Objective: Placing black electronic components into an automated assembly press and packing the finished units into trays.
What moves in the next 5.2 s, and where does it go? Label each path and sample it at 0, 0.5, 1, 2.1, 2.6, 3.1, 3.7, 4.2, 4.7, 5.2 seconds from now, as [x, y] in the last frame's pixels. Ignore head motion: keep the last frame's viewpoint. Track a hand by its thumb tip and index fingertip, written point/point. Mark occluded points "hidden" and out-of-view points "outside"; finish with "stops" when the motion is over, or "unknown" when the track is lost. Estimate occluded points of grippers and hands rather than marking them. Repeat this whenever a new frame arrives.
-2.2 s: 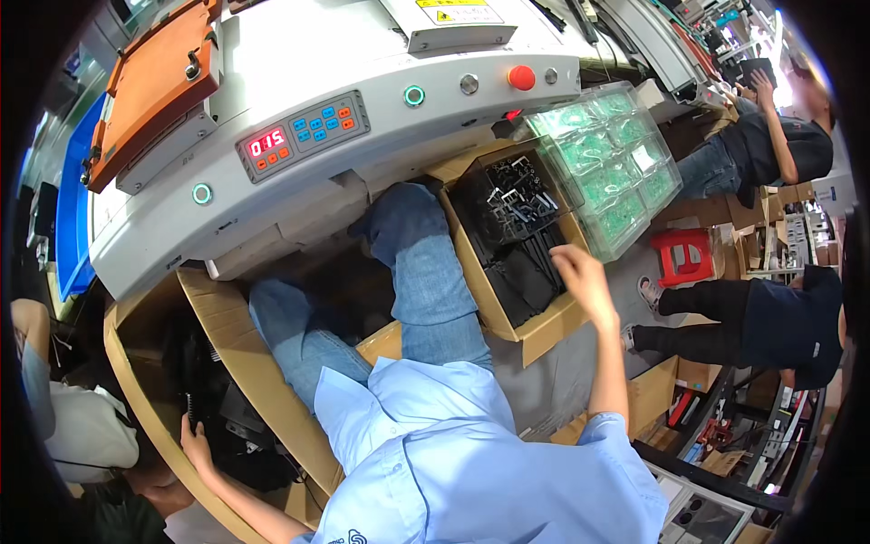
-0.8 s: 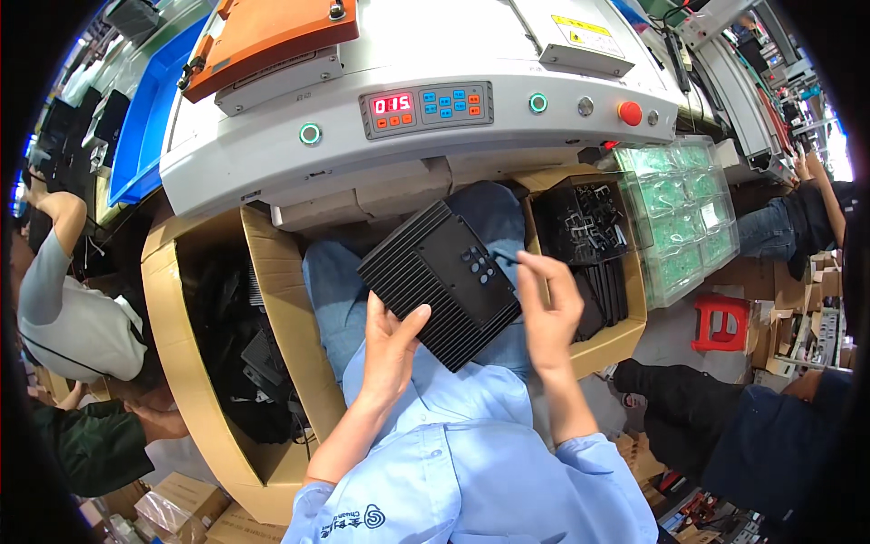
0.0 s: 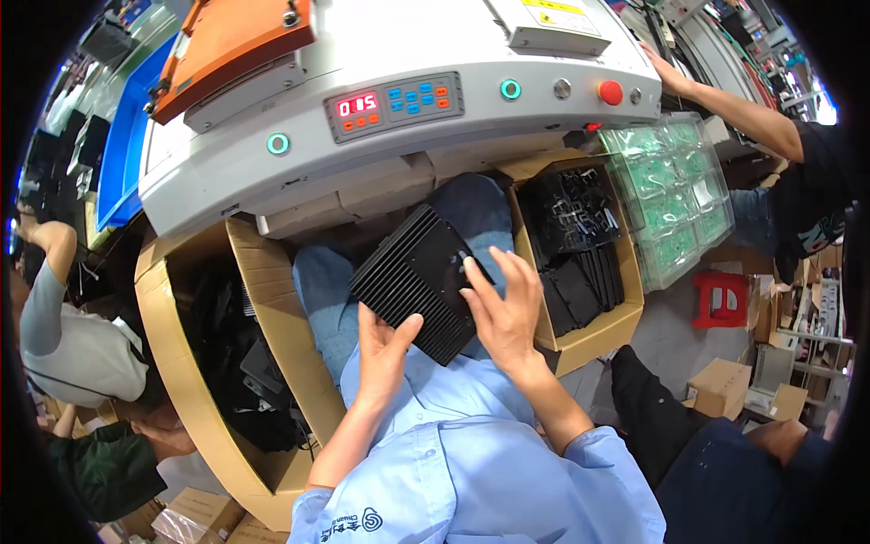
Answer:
black ribbed plastic housing: [426, 284] [433, 292] [429, 286] [301, 119] [249, 7] outside stops
black ribbed plastic housing: hidden hidden hidden hidden hidden hidden hidden hidden [258, 360] [238, 353]
flat black cover plate: hidden [562, 292] [540, 294] hidden hidden hidden hidden hidden hidden hidden
left hand: [418, 317]/[392, 280] [407, 301]/[399, 275] [412, 300]/[399, 270] [242, 319]/[288, 263] [256, 337]/[247, 328] [304, 335]/[278, 324] [292, 340]/[270, 334] [274, 347]/[259, 347] [238, 376]/[233, 375] [267, 346]/[299, 315]
right hand: [472, 291]/[474, 264] [560, 301]/[586, 275] [551, 289]/[554, 273] [450, 20]/[453, 50] outside outside outside [298, 17]/[302, 6] [300, 183]/[286, 148] [524, 90]/[523, 66]

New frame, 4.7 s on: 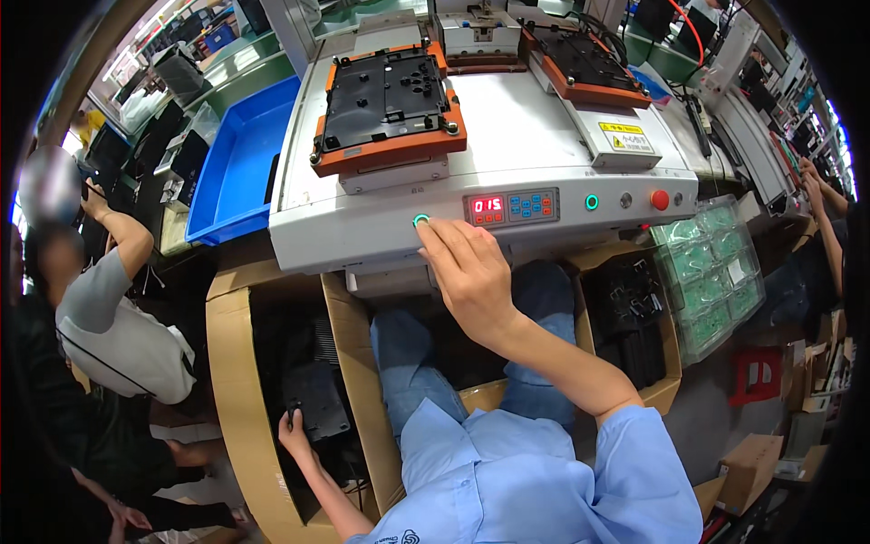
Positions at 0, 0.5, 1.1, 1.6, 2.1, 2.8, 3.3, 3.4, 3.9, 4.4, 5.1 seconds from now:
black ribbed plastic housing: [318, 401] [334, 384] [470, 341] [467, 339] [460, 341] [488, 337] [519, 367] [535, 368] [525, 370] [522, 353] [530, 355]
black ribbed plastic housing: [585, 58] [585, 58] [585, 58] [585, 58] [626, 69] [677, 140] [677, 140] [677, 140] [677, 140] hidden hidden
small plastic button strip: hidden hidden hidden hidden hidden hidden hidden hidden hidden [638, 290] [566, 341]
left hand: [296, 410]/[289, 409] [362, 383]/[398, 361] [484, 345]/[541, 357] [475, 344]/[537, 351] [475, 340]/[516, 339] [500, 326]/[548, 337] [539, 383]/[538, 362] [476, 357]/[505, 357] [506, 382]/[502, 354] [508, 368]/[502, 341] [523, 376]/[516, 351]
right hand: [429, 254]/[427, 224] [601, 204]/[601, 186] [650, 104]/[660, 124] [595, 46]/[609, 59] [616, 53]/[620, 61] [718, 144]/[718, 142] [559, 355]/[553, 348] [567, 357]/[562, 351] [643, 278]/[646, 276] [650, 295]/[645, 287] [573, 346]/[576, 333]

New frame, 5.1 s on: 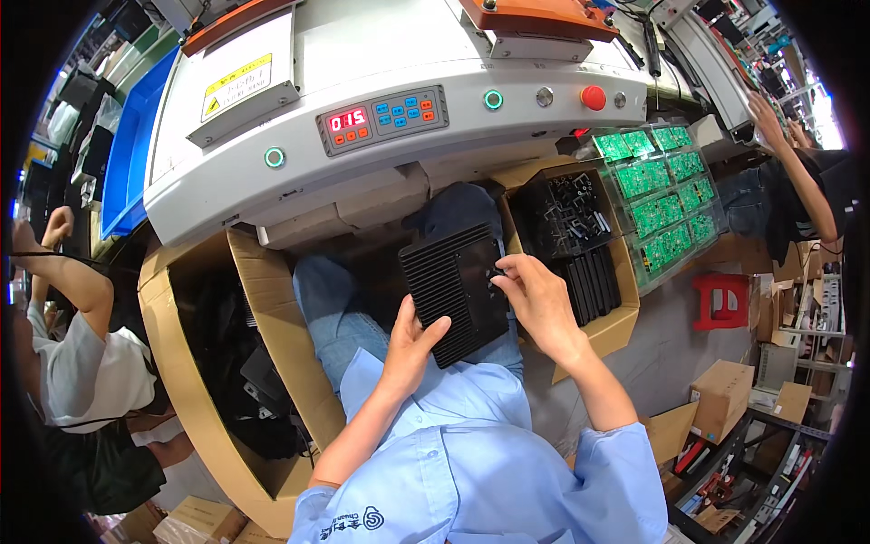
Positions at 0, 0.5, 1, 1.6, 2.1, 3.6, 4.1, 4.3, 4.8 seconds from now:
black ribbed plastic housing: [454, 294] [451, 294] [445, 301] [441, 306] [438, 304] [451, 310] [442, 298] [435, 295] [429, 313]
flat black cover plate: hidden hidden hidden hidden [601, 286] [478, 315] [460, 287] [459, 286] [451, 308]
small plastic button strip: [495, 275] [494, 276] [487, 295] [483, 300] [479, 296] [490, 317] hidden hidden hidden
left hand: [448, 320]/[438, 290] [440, 318]/[431, 285] [427, 318]/[423, 289] [424, 324]/[420, 294] [420, 322]/[415, 294] [429, 319]/[425, 290] [430, 315]/[417, 283] [425, 314]/[411, 282] [407, 320]/[401, 292]
right hand: [504, 280]/[507, 265] [496, 275]/[507, 255] [573, 290]/[575, 289] [566, 303]/[568, 297] [594, 301]/[597, 296] [523, 341]/[512, 321] [449, 300]/[476, 241] [450, 290]/[477, 239] [446, 334]/[436, 289]

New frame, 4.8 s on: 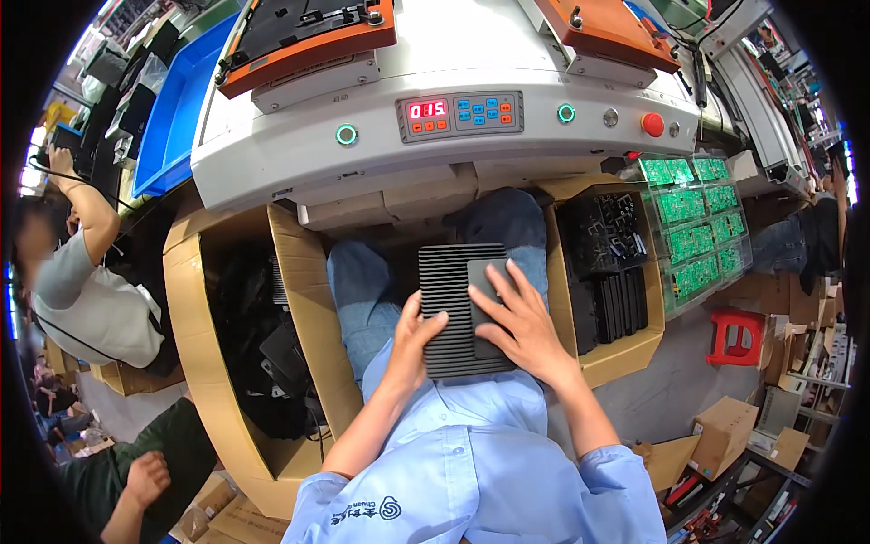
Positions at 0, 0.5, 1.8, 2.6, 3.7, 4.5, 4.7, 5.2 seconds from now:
black ribbed plastic housing: [465, 310] [458, 336] [452, 290] outside outside stops
flat black cover plate: [489, 307] [488, 349] hidden hidden hidden hidden hidden hidden
left hand: [444, 315]/[439, 287] [436, 307]/[449, 298] [440, 315]/[448, 292] [314, 305]/[291, 285] stops
right hand: [480, 333]/[477, 287] [523, 352]/[477, 323] [506, 290]/[499, 275] outside outside [675, 57]/[679, 47] [607, 112]/[622, 76] [560, 126]/[569, 104]

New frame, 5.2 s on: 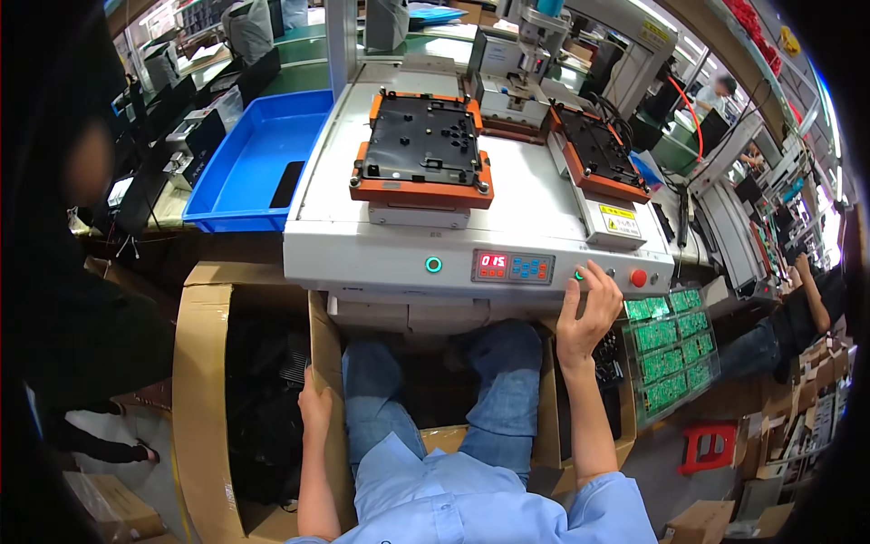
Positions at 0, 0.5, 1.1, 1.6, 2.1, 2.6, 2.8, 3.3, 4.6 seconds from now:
black ribbed plastic housing: [423, 140] [423, 140] [423, 140] [430, 116] [697, 207] [648, 212] hidden hidden hidden
left hand: [325, 390]/[311, 363] [326, 390]/[314, 362] [329, 389]/[316, 363] [325, 387]/[309, 360] [319, 386]/[303, 359] [319, 388]/[303, 367] [311, 369]/[310, 360] [290, 420]/[267, 409] [288, 446]/[284, 441]
right hand: [573, 280]/[583, 264] [481, 166]/[494, 160] [471, 95]/[484, 105] [470, 119]/[484, 114] [713, 240]/[708, 239] [662, 235]/[653, 244] [678, 260]/[675, 256] [516, 392]/[510, 385] [513, 380]/[507, 373]

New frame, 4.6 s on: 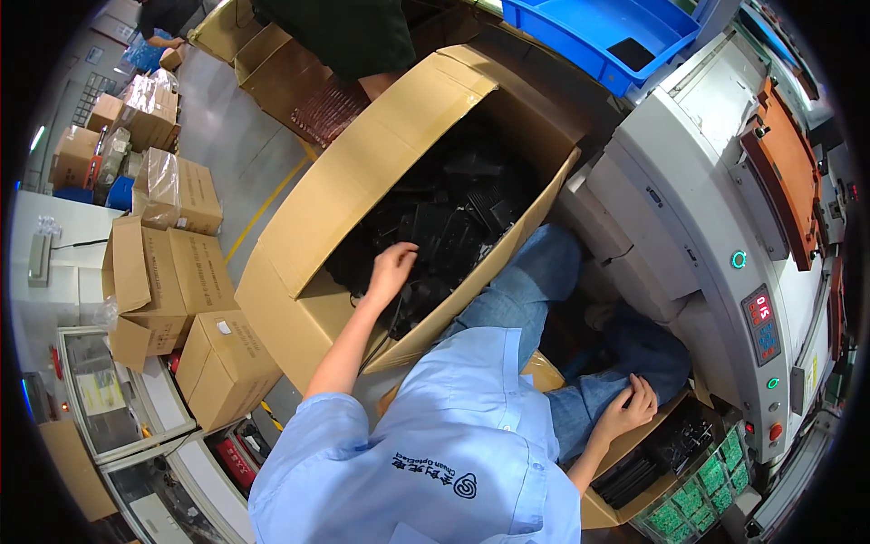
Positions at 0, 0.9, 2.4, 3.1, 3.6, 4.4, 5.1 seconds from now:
black ribbed plastic housing: hidden [430, 228] [596, 360] [616, 382] [618, 376] [590, 381] [588, 388]
flat black cover plate: hidden hidden hidden hidden hidden [614, 452] [605, 414]
small plastic button strip: hidden hidden [684, 436] [661, 408] [648, 394] [604, 405] hidden
left hand: [412, 255]/[412, 247] [407, 218]/[400, 207] [595, 339]/[600, 320] [607, 377]/[616, 342] [605, 384]/[615, 349] [583, 372]/[596, 349] [595, 368]/[604, 355]
right hand: [633, 387]/[636, 378] [630, 391]/[632, 382] [678, 442]/[684, 443] [664, 426]/[667, 423] [637, 409]/[650, 406] [615, 458]/[624, 462] [594, 444]/[595, 439]

